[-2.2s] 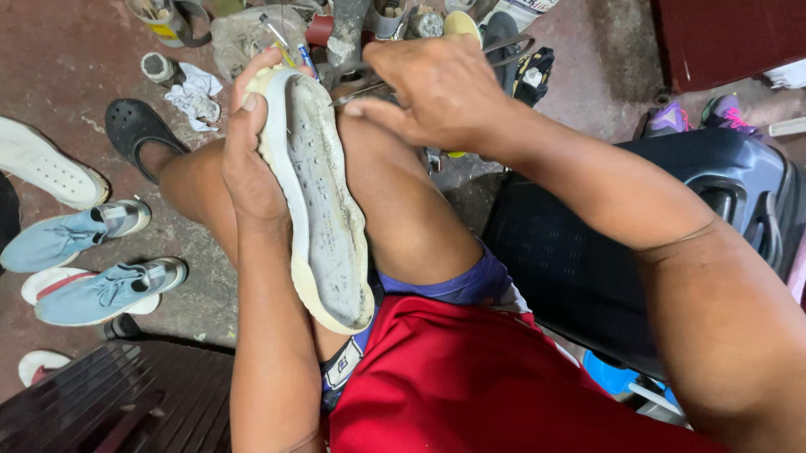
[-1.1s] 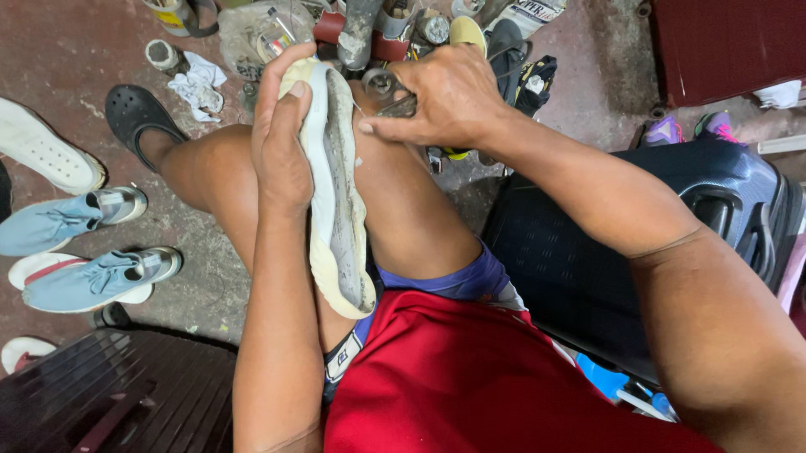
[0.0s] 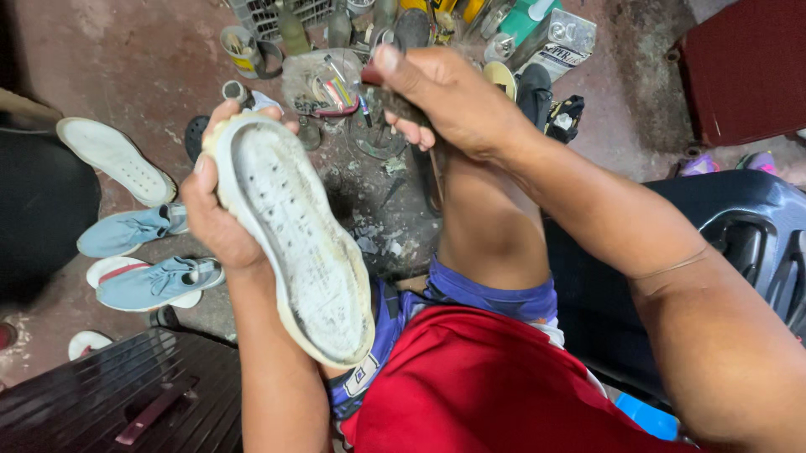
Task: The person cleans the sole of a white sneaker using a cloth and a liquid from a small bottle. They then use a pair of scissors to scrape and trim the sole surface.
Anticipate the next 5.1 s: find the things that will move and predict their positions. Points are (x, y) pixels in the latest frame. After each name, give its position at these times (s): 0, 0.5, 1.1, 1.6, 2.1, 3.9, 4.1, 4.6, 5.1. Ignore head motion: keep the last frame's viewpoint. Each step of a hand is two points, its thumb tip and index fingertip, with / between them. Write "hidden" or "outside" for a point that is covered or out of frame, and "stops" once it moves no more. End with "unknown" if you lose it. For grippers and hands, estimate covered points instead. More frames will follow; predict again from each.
white sneaker sole: (292, 239) (285, 227) (347, 206) (382, 192) (404, 196) (419, 233) (419, 239) (418, 221) (428, 229)
dark metal scissors: (418, 126) (396, 128) (395, 165) (405, 136) (407, 134) hidden (454, 204) (395, 161) (390, 159)
left hand: (194, 160)/(231, 100) (176, 144)/(214, 88) (257, 124)/(281, 86) (321, 113)/(314, 97) (368, 112)/(361, 93) (357, 138)/(366, 137) (344, 129)/(353, 126) (351, 135)/(335, 115) (341, 133)/(335, 124)
right hand: (379, 63)/(376, 103) (360, 147)/(377, 139) (366, 161)/(357, 144) (388, 148)/(369, 128) (395, 153)/(371, 125) (392, 190)/(366, 163) (390, 188)/(366, 157) (390, 170)/(373, 177) (388, 168)/(372, 175)

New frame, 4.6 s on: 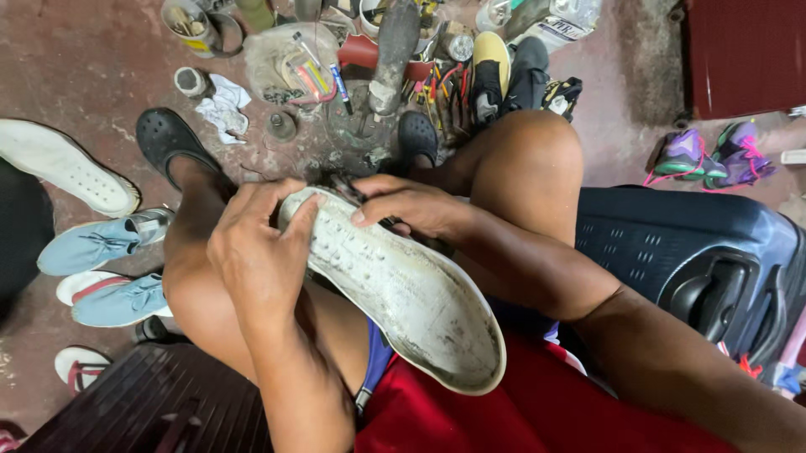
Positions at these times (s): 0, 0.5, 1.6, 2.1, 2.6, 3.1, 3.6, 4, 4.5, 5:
white sneaker sole: (393, 287) (403, 292) (386, 302) (377, 292) (376, 264) (374, 256) (351, 234) (347, 233) stops
dark metal scissors: (368, 208) (362, 204) (364, 215) (387, 237) (387, 216) (374, 202) (361, 186) (357, 194) (368, 214) (362, 208)
left hand: (315, 204)/(295, 185) (304, 200)/(295, 191) (296, 203)/(287, 207) (306, 208)/(292, 208) (346, 224)/(332, 226) (349, 226)/(350, 206) (338, 244)/(345, 235) (338, 251)/(352, 233) (344, 260)/(339, 266) (333, 264)/(332, 247)
right hand: (363, 223)/(345, 221) (360, 221)/(344, 216) (353, 231)/(334, 226) (351, 220)/(332, 213) (387, 216)/(317, 190) (377, 167)/(322, 176) (373, 226)/(304, 188) (367, 251)/(307, 197) (363, 262)/(309, 197) (361, 256)/(308, 199)

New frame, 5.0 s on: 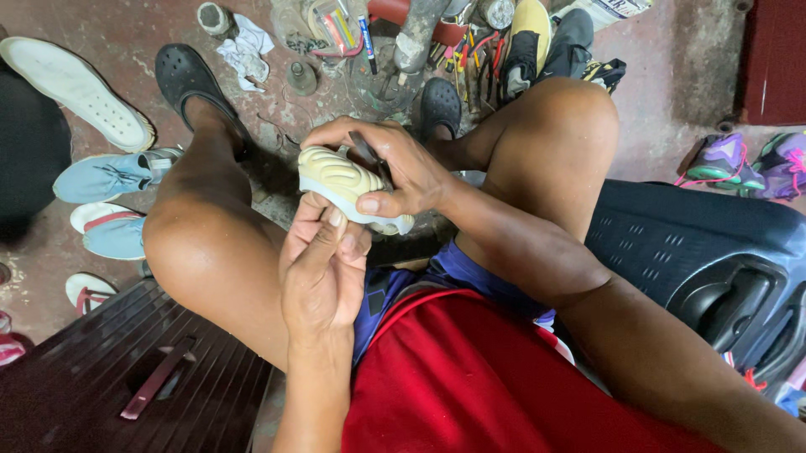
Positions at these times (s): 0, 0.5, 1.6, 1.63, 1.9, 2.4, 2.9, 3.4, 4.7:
white sneaker sole: (346, 185) (351, 173) (380, 227) (382, 229) (388, 250) (400, 276) (399, 271) (399, 264) (391, 252)
dark metal scissors: (370, 157) (376, 139) hidden hidden hidden hidden hidden hidden hidden
left hand: (333, 212)/(334, 194) (341, 214)/(341, 184) (360, 179)/(360, 172) (360, 180)/(361, 172) (333, 194)/(333, 184) (315, 201)/(317, 193) (322, 212)/(329, 209) (309, 198)/(317, 206) (370, 167)/(353, 150)
right hand: (362, 206)/(315, 143) (379, 188)/(316, 140) (366, 124)/(317, 138) (363, 123)/(316, 139) (344, 133)/(314, 158) (331, 151)/(326, 175) (346, 143)/(328, 171) (349, 136)/(333, 165) (360, 130)/(310, 152)

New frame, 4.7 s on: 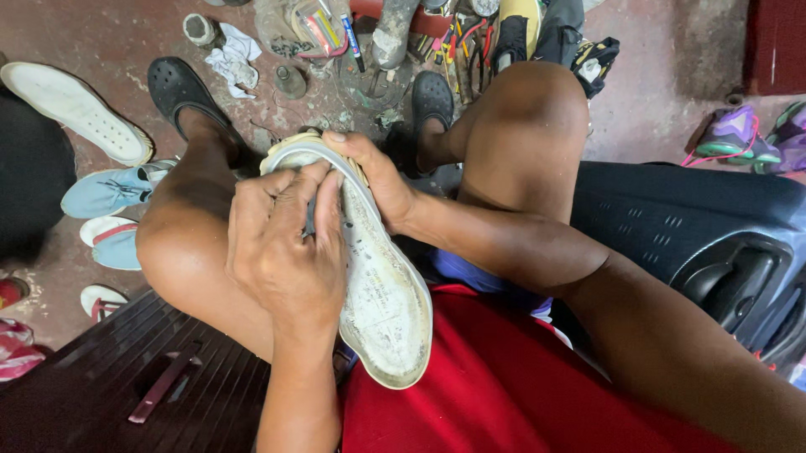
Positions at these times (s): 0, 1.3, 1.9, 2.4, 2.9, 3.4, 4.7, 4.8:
white sneaker sole: (369, 258) (371, 271) (376, 269) (374, 270) (373, 272) (375, 274) (379, 255) (386, 260)
left hand: (336, 176)/(315, 161) (340, 184)/(324, 178) (344, 188)/(331, 195) (336, 185)/(319, 187) (331, 195)/(323, 181) (335, 209)/(324, 188) (208, 256)/(224, 258) (202, 243)/(222, 254)
right hand: (332, 136)/(286, 161) (341, 153)/(295, 176) (347, 152)/(307, 180) (352, 153)/(306, 177) (350, 153)/(305, 179) (344, 155)/(292, 179) (358, 123)/(299, 169) (354, 115)/(293, 165)

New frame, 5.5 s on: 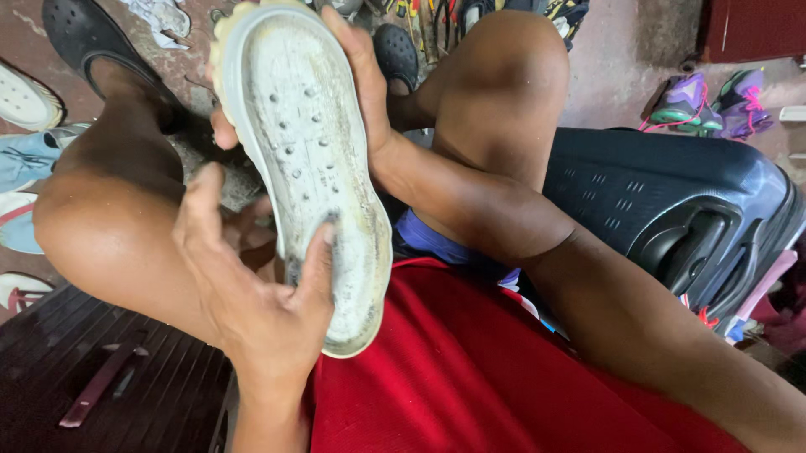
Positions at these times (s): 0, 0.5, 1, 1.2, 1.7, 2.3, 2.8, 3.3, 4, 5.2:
white sneaker sole: (307, 176) (156, 143) (154, 148) (150, 172) (181, 131) (329, 33) (335, 40) (344, 39) (339, 27) (346, 29)
dark metal scissors: (316, 177) (326, 121) (281, 133) (296, 155) (392, 155) (504, 36) (496, 39) (500, 40) (500, 8) (518, 27)
left hand: (320, 229)/(230, 181) (204, 225)/(128, 199) (194, 219)/(116, 185) (161, 251)/(147, 164) (132, 181)/(218, 94) (298, 28)/(356, 19) (313, 26)/outside (313, 23)/outside (293, 8)/outside (296, 4)/outside
right hand: (336, 6)/(228, 42) (274, 118)/(253, 104) (248, 160)/(252, 146) (252, 175)/(254, 160) (336, 98)/(308, 95) (426, 72)/(446, 45) (420, 65)/(429, 52) (410, 58)/(429, 39) (413, 56)/(420, 36) (430, 41)/(445, 16)

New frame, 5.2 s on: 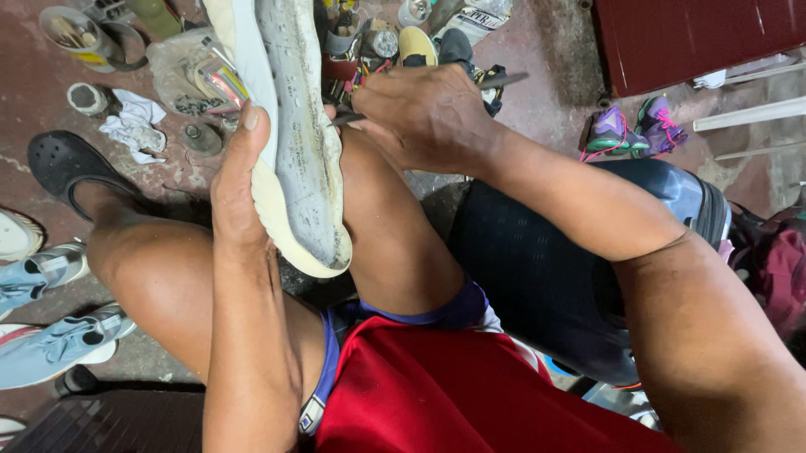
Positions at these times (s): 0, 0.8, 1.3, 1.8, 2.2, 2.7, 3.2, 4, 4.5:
dark metal scissors: (426, 99) (423, 115) (421, 107) (422, 120) (419, 129) (424, 115) (423, 125) (425, 150) (423, 130)
left hand: (246, 113)/(300, 90) (261, 114)/(290, 66) (265, 111)/(286, 69) (265, 110)/(289, 70) (262, 105)/(288, 66) (263, 106)/(282, 62) (261, 106)/(276, 59) (275, 108)/(286, 65) (269, 108)/(272, 64)
right hand: (360, 120)/(368, 101) (365, 129)/(367, 117) (369, 129)/(369, 121) (366, 136)/(366, 125) (366, 137)/(361, 123) (371, 134)/(370, 124) (369, 144)/(367, 128) (371, 148)/(362, 134) (372, 150)/(363, 139)

